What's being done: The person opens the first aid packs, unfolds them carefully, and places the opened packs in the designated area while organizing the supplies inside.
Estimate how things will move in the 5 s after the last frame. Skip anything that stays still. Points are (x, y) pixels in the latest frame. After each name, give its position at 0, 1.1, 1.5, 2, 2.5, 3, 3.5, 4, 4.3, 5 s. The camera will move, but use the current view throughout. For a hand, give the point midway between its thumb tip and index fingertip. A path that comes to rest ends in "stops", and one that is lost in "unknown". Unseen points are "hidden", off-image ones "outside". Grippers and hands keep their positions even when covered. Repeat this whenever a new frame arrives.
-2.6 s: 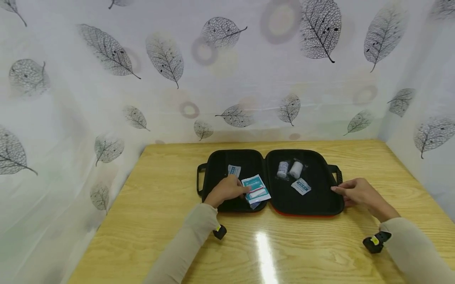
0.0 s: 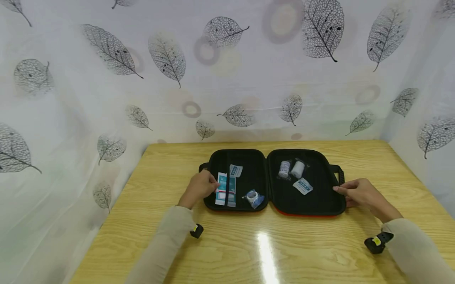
teal and white first aid packet: (226, 190) (236, 192) stops
tape roll in blue and clear wrapper: (253, 198) (253, 198) (253, 198) (253, 198) (254, 197) (255, 197) (253, 192) (230, 167) (222, 162) (221, 160)
left hand: (218, 187) (224, 189) (234, 192) (243, 201) (244, 198) (247, 198) (245, 192) (222, 171) (215, 166) (215, 165)

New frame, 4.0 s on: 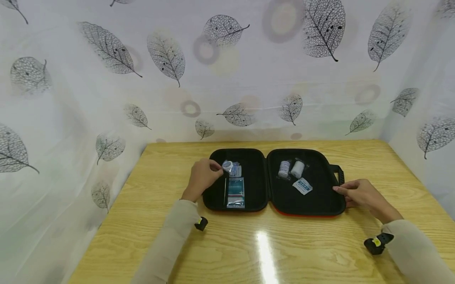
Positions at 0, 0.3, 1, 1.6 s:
tape roll in blue and clear wrapper: (230, 167) (222, 161) (221, 160) hidden
left hand: (221, 171) (214, 166) (214, 164) unknown

